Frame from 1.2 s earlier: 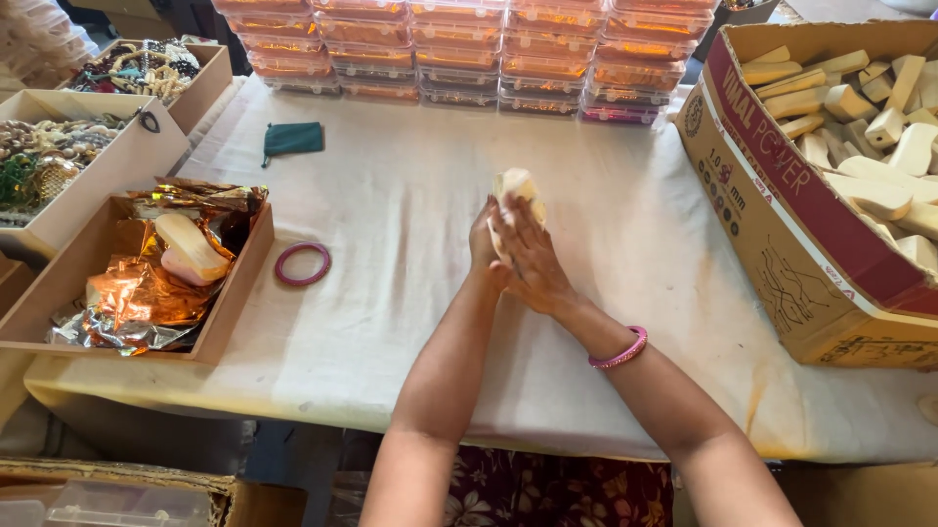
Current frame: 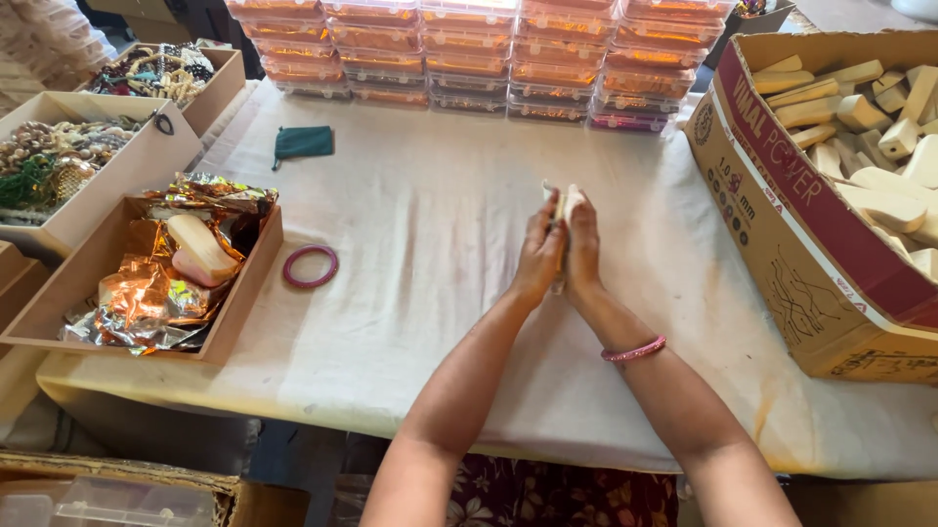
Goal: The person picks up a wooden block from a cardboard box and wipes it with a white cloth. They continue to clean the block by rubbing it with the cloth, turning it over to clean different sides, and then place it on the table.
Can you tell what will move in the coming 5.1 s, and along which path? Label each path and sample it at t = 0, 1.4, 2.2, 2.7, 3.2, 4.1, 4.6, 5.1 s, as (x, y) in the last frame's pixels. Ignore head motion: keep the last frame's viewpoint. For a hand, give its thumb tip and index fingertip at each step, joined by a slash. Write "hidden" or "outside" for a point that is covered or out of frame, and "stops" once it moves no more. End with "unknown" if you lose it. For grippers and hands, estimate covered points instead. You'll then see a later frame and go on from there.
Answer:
pale wooden block: (561, 222) (524, 241) (537, 249) (557, 245) (569, 244) (566, 227) (539, 229) (512, 224)
white cloth: (567, 208) (544, 223) (569, 214) (576, 236) (585, 256) (574, 244) (560, 203) (529, 256)
left hand: (559, 223)/(555, 192) (533, 260)/(520, 201) (540, 263)/(526, 198) (553, 259)/(560, 225) (571, 265)/(575, 233) (564, 244)/(554, 199) (521, 222)/(541, 210) (506, 220)/(503, 206)
right hand: (576, 208)/(572, 193) (533, 242)/(531, 228) (548, 231)/(549, 223) (585, 214)/(585, 201) (570, 218)/(558, 221) (589, 213)/(543, 210) (525, 256)/(522, 223) (540, 241)/(537, 224)

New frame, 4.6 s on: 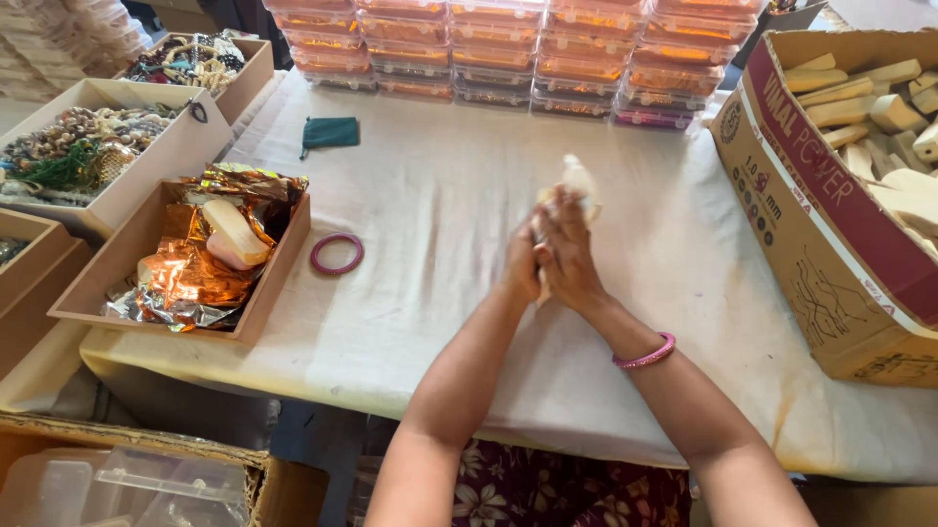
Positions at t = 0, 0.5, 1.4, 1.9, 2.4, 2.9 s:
pale wooden block: (551, 217) (523, 212) (579, 234) (519, 212) (555, 221) (556, 210)
white cloth: (573, 190) (540, 244) (588, 240) (545, 228) (564, 227) (590, 241)
left hand: (533, 210)/(553, 198) (518, 208)/(515, 193) (586, 243)/(584, 211) (503, 204)/(533, 193) (539, 219)/(541, 201) (552, 222)/(525, 184)
right hand: (536, 243)/(534, 210) (551, 229)/(549, 212) (602, 193)/(574, 198) (506, 258)/(519, 211) (564, 221)/(578, 193) (576, 236)/(578, 208)

